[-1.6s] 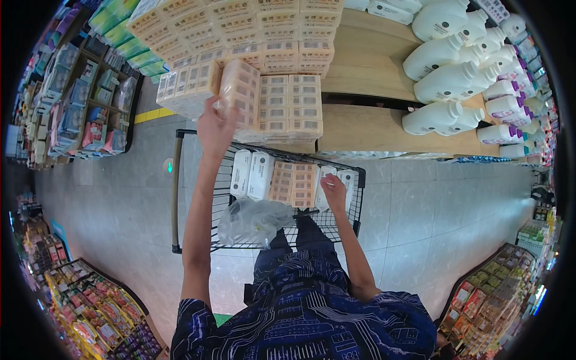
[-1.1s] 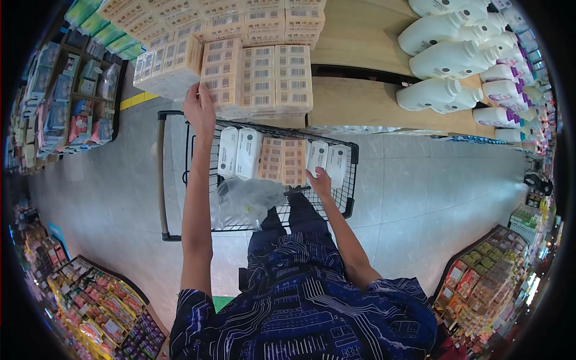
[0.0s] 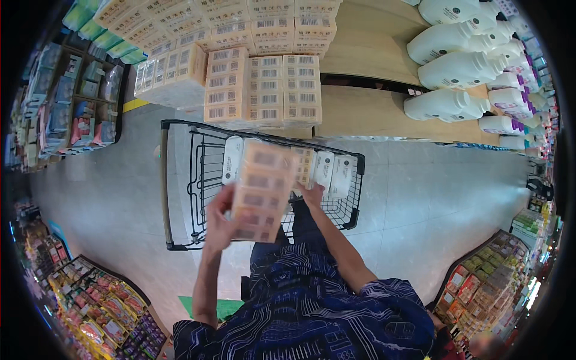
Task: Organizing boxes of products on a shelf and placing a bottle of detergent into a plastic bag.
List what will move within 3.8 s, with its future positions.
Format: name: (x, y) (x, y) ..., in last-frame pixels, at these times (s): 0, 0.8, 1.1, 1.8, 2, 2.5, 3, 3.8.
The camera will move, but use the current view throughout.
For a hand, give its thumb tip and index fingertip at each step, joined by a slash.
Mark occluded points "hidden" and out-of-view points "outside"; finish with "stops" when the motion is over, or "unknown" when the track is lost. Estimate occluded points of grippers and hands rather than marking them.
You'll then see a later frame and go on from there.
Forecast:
orange soap multipack: (264, 191) (211, 86) (205, 86) stops
orange soap multipack: (304, 166) (308, 178) (330, 149) (275, 78) (263, 83) (253, 86) stops
orange soap multipack: (270, 163) (270, 163) (270, 163) (273, 163) (275, 164) (279, 173) (312, 181) (299, 80)
left hand: (247, 208)/(239, 184) (191, 92)/(182, 106) (164, 121)/(183, 128) (282, 180)/(264, 165) (287, 182)/(268, 162) (280, 186)/(268, 174) (298, 208)/(293, 178) (284, 174)/(270, 153)
right hand: (292, 185)/(306, 181) (314, 186)/(317, 189) (344, 168)/(341, 163) (285, 97)/(291, 108) (271, 103)/(290, 83) (313, 160)/(321, 151) (316, 189)/(314, 172) (293, 89)/(310, 69)

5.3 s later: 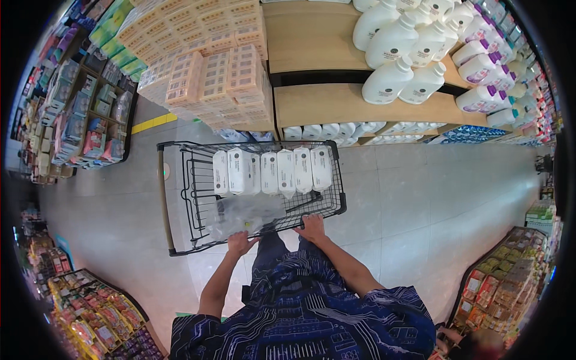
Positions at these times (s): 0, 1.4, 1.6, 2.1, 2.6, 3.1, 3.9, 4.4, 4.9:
black wire shopping cart: (255, 193) (256, 201) (255, 203) (250, 197) (250, 197) (250, 197) (257, 198) (259, 218) (259, 228)
left hand: (260, 239)/(246, 237) (267, 251)/(253, 244) (267, 251)/(253, 243) (170, 114)/(167, 111) (185, 86)/(186, 85) (232, 198)/(216, 190) (266, 247)/(250, 249) (277, 259)/(262, 263) (292, 264)/(281, 274)
right hand: (293, 229)/(304, 220) (302, 237)/(311, 224) (296, 219)/(303, 203) (265, 79)/(271, 78) (250, 67)/(252, 67) (323, 172)/(342, 163) (332, 199)/(350, 191) (329, 202)/(350, 188) (322, 191)/(331, 173)

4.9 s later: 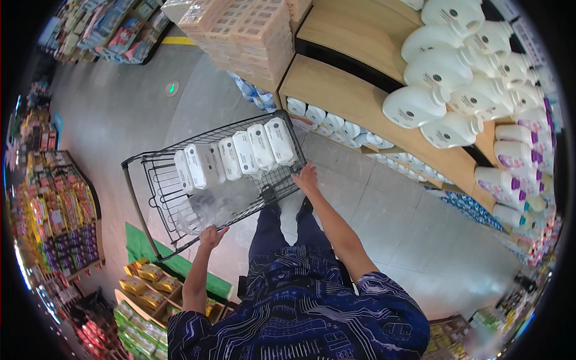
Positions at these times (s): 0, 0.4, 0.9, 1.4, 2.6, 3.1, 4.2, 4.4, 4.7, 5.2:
black wire shopping cart: (219, 178) (225, 191) (232, 193) (232, 187) (235, 177) stops
white wet wipes pack: (197, 166) (197, 166) (197, 166) (197, 166) (197, 166) (202, 191) (233, 130) (236, 134) (289, 112) outside
white wet wipes pack: (183, 170) (183, 170) (183, 170) (183, 170) (183, 170) (182, 200) (220, 147) (227, 148) (239, 130) (279, 68)
left hand: (228, 228)/(215, 231) (251, 229)/(241, 239) (265, 223)/(257, 236) (269, 217)/(254, 225) (215, 210)/(204, 224) (221, 206)/(214, 222) (232, 174)/(226, 178) (237, 175)/(233, 176) (252, 173)/(243, 167) (278, 126)/(260, 114)
right hand: (292, 175)/(311, 163) (297, 154)/(304, 138) (302, 133)/(301, 124) (279, 127)/(275, 108) (244, 162)/(239, 145) (222, 197)/(225, 181) (237, 150)/(243, 142) (245, 154)/(249, 145) (300, 122)/(301, 127) outside

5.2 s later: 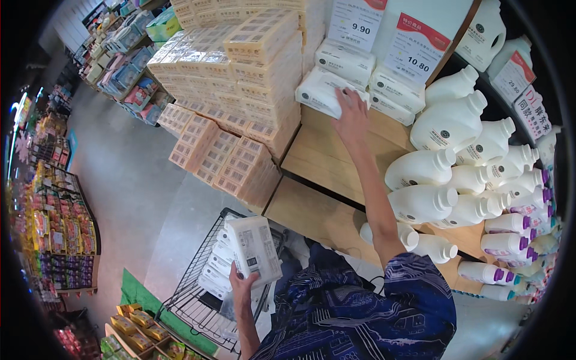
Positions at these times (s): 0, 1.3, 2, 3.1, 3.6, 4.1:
white wet wipes pack: (254, 249) (390, 121) (383, 122) stops
white wet wipes pack: (243, 230) (243, 230) (243, 230) (249, 231) (248, 230) (304, 228)
left hand: (257, 275)/(245, 258) (366, 129)/(380, 114) (307, 228)/(298, 218) (235, 235)/(225, 239) (238, 232)/(231, 238) (239, 240)/(221, 237)
right hand: (335, 119)/(341, 91) (391, 146)/(393, 144) (337, 188)/(336, 185) (253, 235)/(265, 235) (252, 237)/(261, 235) (316, 246)/(329, 213)

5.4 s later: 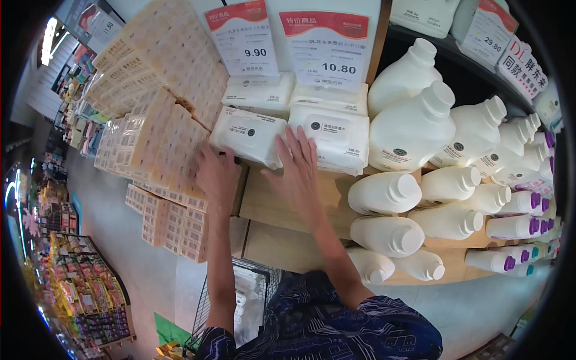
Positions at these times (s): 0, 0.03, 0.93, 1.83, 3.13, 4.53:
white wet wipes pack: (231, 293) (231, 293) (231, 293) (234, 288) (266, 182) (262, 179)
white wet wipes pack: (228, 304) (228, 304) (228, 304) (230, 301) (252, 215) (259, 203)
left hand: (230, 155)/(207, 141) (238, 157)/(213, 140) (259, 292)/(244, 287) (233, 295)/(218, 300) (259, 212)/(229, 211) (232, 316)/(229, 318)
right hand: (269, 173)/(279, 140) (271, 169)/(281, 137) (258, 254)/(261, 251) (239, 295)/(243, 284) (283, 200)/(284, 183) (252, 296)/(249, 284)

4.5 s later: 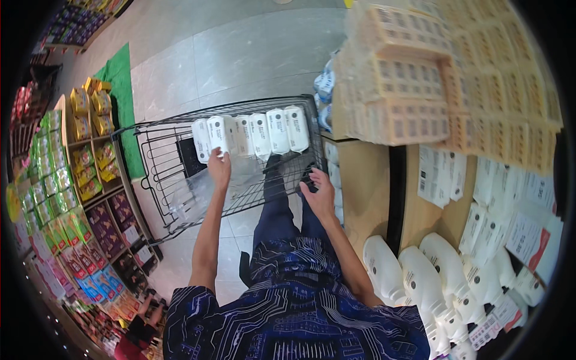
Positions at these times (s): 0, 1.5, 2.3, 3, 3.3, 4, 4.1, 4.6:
white wet wipes pack: (221, 137) (292, 177) (442, 212) (448, 221) stops
white wet wipes pack: (203, 140) (220, 160) (383, 212) (421, 222) (429, 231) (425, 224) stops
left hand: (226, 152)/(218, 148) (220, 173)/(207, 160) (376, 223)/(375, 196) (405, 235)/(400, 216) (415, 236)/(420, 228) (380, 206)/(381, 192) (352, 189)/(351, 177) (273, 128)/(263, 120)
right hand: (301, 183)/(313, 170) (282, 190)/(306, 172) (439, 212)/(450, 205) (406, 249)/(424, 251) (411, 248)/(422, 245) (407, 239)/(421, 237) (409, 240)/(420, 238) (289, 153)/(292, 154)

